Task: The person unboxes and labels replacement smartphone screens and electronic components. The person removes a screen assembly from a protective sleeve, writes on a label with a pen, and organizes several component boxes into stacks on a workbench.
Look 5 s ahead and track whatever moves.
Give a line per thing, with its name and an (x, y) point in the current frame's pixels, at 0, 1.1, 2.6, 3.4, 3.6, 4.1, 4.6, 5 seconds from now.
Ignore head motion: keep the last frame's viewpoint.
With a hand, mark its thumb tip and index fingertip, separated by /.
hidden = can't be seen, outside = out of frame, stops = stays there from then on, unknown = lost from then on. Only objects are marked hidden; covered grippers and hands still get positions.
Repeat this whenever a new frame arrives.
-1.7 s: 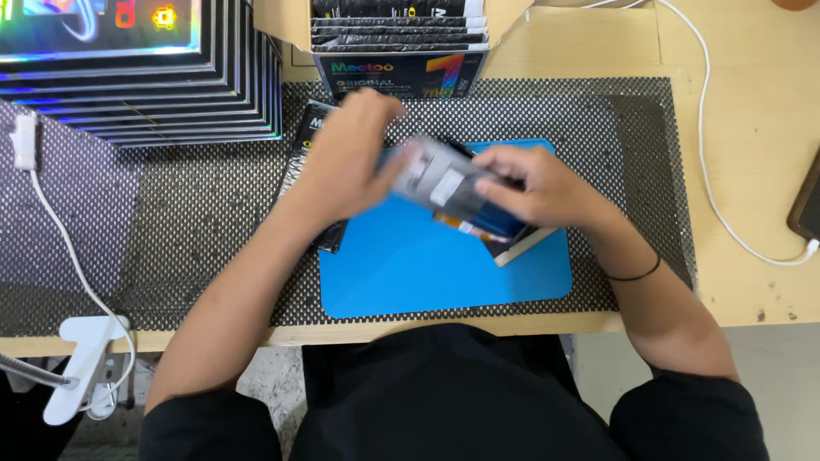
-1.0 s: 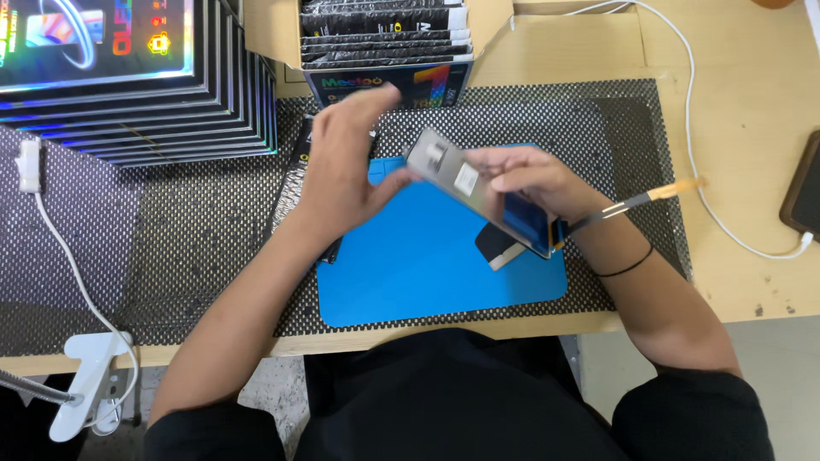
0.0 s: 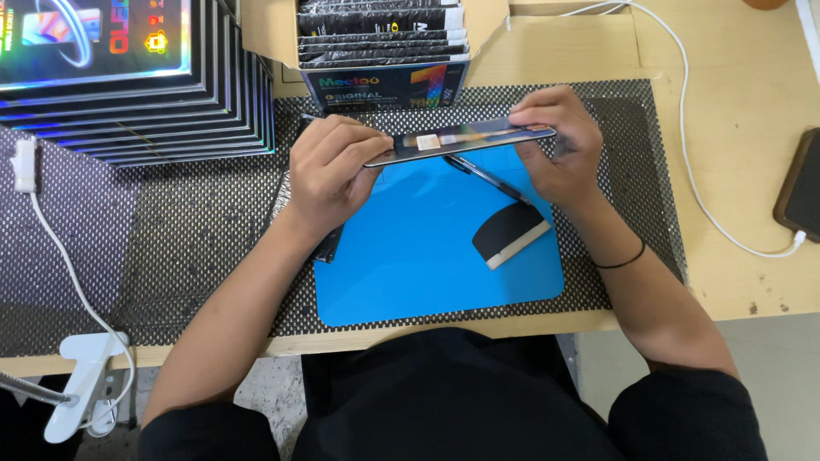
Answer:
phone screen with orange flex cable: (459, 141) (463, 156) (458, 238) (465, 194) (452, 196) (425, 158) (432, 173) (428, 169)
left hand: (394, 149)/(389, 145) (398, 156)/(404, 156) (444, 212)/(451, 221) (446, 223)/(445, 231) (428, 238)/(419, 228) (389, 211)/(386, 214) (378, 215)/(375, 216) (381, 198)/(347, 184)
right hand: (515, 131)/(511, 120) (516, 146)/(516, 145) (457, 247)/(454, 238) (454, 236)/(458, 234) (457, 191)/(461, 183) (493, 227)/(467, 231) (498, 296)/(460, 300) (494, 153)/(531, 94)

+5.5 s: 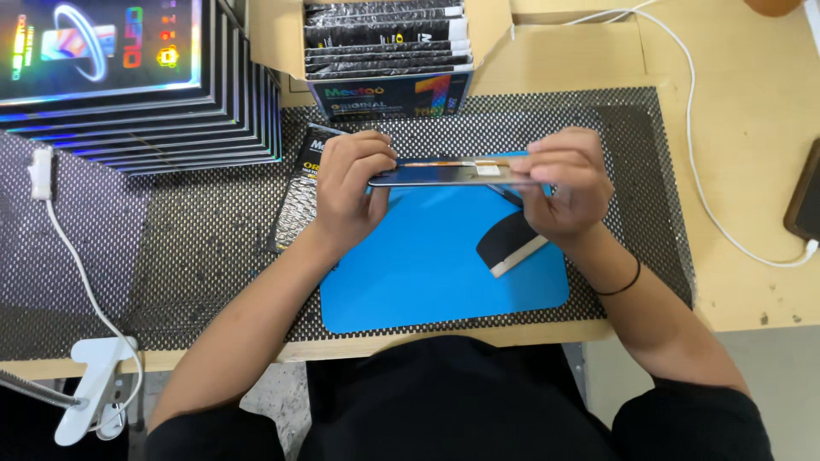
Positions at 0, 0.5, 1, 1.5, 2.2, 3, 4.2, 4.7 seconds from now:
phone screen with orange flex cable: (455, 172) (455, 182) (463, 161) (477, 206) (468, 198) (548, 93) hidden hidden
black Meetoo protective sleeve: (305, 190) (305, 190) (305, 190) (305, 190) (305, 190) (394, 181) (398, 181) (422, 184)
left hand: (391, 163)/(396, 165) (389, 167)/(400, 172) (399, 165)/(405, 160) (436, 180)/(434, 173) (446, 214)/(438, 152) (441, 195)/(402, 119) (441, 187)/(412, 125) (404, 157)/(407, 142)
right hand: (507, 181)/(528, 177) (511, 192)/(535, 199) (523, 152)/(579, 80) (485, 226)/(480, 195) (472, 194)/(464, 188) (553, 113)/(650, 73) (446, 213)/(459, 140) (487, 165)/(469, 138)

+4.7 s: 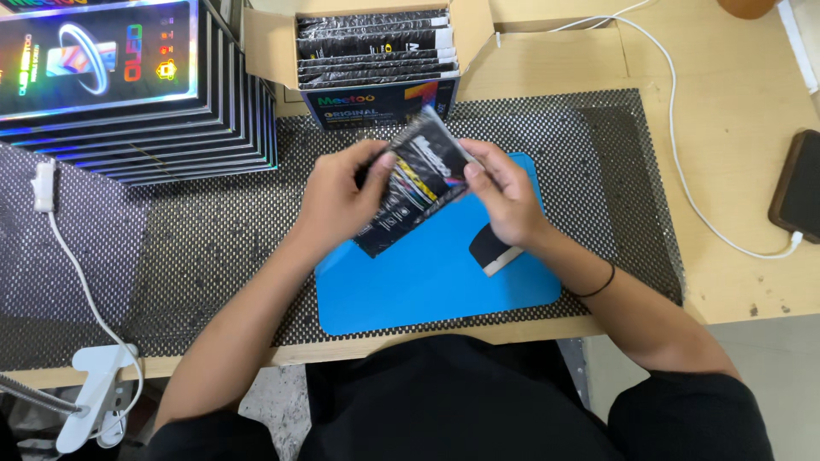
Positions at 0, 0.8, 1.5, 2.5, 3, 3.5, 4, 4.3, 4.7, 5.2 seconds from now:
black Meetoo protective sleeve: (407, 182) (271, 99) (168, 104) (381, 127) (369, 118) (389, 142) (425, 179) (432, 188) hidden hidden
Meetoo Original cardboard box: (378, 70) (379, 70) (383, 94) (399, 208) (394, 211) (389, 221) (387, 221) (395, 221) (397, 211) (401, 208)
left hand: (393, 159)/(396, 145) (231, 134)/(241, 124) (110, 166)/(122, 155) (349, 121)/(352, 113) (324, 119)/(326, 108) (349, 141)/(354, 123) (415, 179)/(407, 171) (429, 200)/(409, 197) (418, 211)/(398, 169) (406, 247)/(401, 183)
right hand: (474, 165)/(456, 140) (411, 130)/(413, 86) (401, 136)/(435, 132) (411, 222)/(410, 201) (417, 221)/(407, 205) (381, 269)/(395, 196) (444, 287)/(432, 247) (457, 241)/(438, 219) (431, 213)/(436, 156) (469, 193)/(474, 147)

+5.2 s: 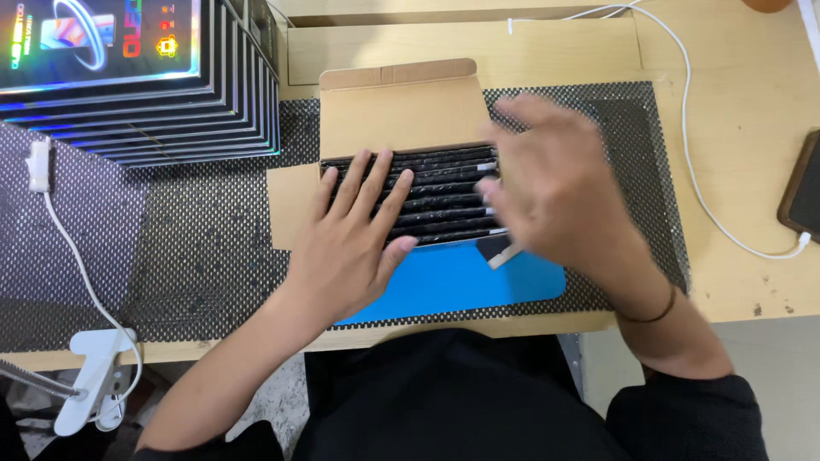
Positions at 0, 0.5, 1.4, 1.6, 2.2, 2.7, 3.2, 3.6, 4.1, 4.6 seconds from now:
Meetoo Original cardboard box: (413, 199) (414, 196) (423, 205) (411, 208) (403, 203) (406, 198) (411, 203) (415, 212) hidden outside
left hand: (415, 239)/(411, 173) (239, 178)/(256, 132) (317, 193)/(358, 178) (348, 274)/(362, 193) (371, 252)/(391, 208) (368, 263)/(389, 205) (441, 285)/(409, 199) (431, 268)/(431, 166) outside outside
right hand: (481, 184)/(488, 137) (540, 129)/(500, 130) (500, 174)/(487, 180) (555, 211)/(497, 204) (471, 245)/(473, 234) (479, 253)/(472, 236) (476, 271)/(475, 229) (477, 261)/(489, 174) (373, 25)/outside outside

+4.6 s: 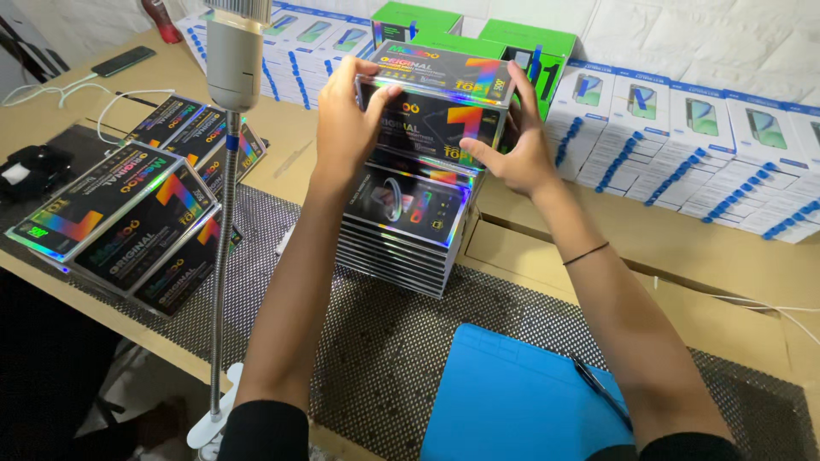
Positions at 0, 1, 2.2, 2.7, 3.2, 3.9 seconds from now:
Meetoo Original cardboard box: (436, 105) (460, 163) stops
black pen: (602, 392) (602, 392) outside outside (763, 402) (750, 407)
black scraper with white edge: outside outside outside (639, 453) (702, 399) hidden
left hand: (396, 86)/(378, 77) (479, 153)/(461, 147) (541, 405)/(536, 391) (541, 407)/(534, 390) (542, 429)/(543, 391) (500, 296)/(487, 263)
right hand: (464, 140)/(510, 65) (493, 230)/(494, 181) outside/(639, 448) outside/(642, 439) (697, 396)/(724, 385) (648, 410)/(654, 378)

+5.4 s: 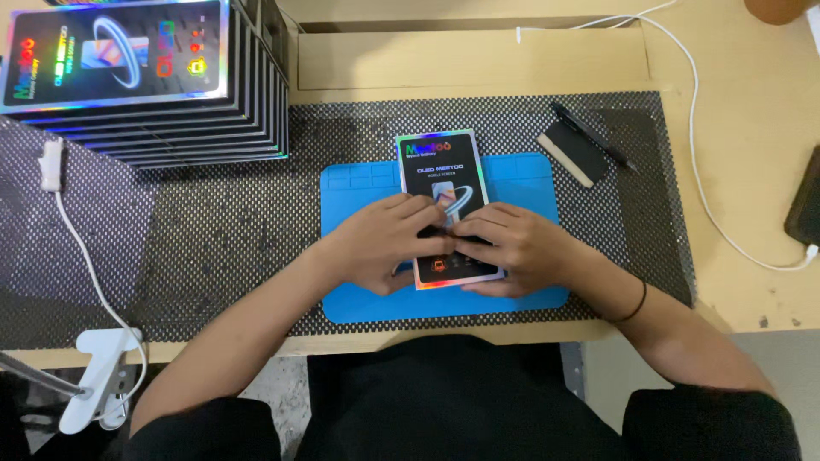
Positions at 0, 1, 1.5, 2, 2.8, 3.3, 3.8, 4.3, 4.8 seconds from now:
black Meetoo insert card: hidden (441, 209) (441, 209) (443, 208) (510, 176) stops
black framed phone screen assembly: hidden hidden hidden hidden (444, 208) (446, 208) (450, 203) (578, 157) (548, 170)
left hand: (417, 273)/(445, 251) (420, 229)/(418, 185) (415, 226)/(416, 182) (415, 228)/(412, 162) (413, 223)/(407, 156) (416, 223)/(406, 152) (411, 216)/(404, 151) (414, 211)/(412, 154) (413, 212)/(414, 157)
right hand: (461, 286)/(455, 249) (452, 17)/(482, 33) (435, 171)/(427, 142) (433, 160)/(434, 142) (439, 175)/(448, 149) (429, 158)/(453, 144) (459, 142)/(448, 123) (568, 85)/(555, 80) (537, 93)/(519, 100)

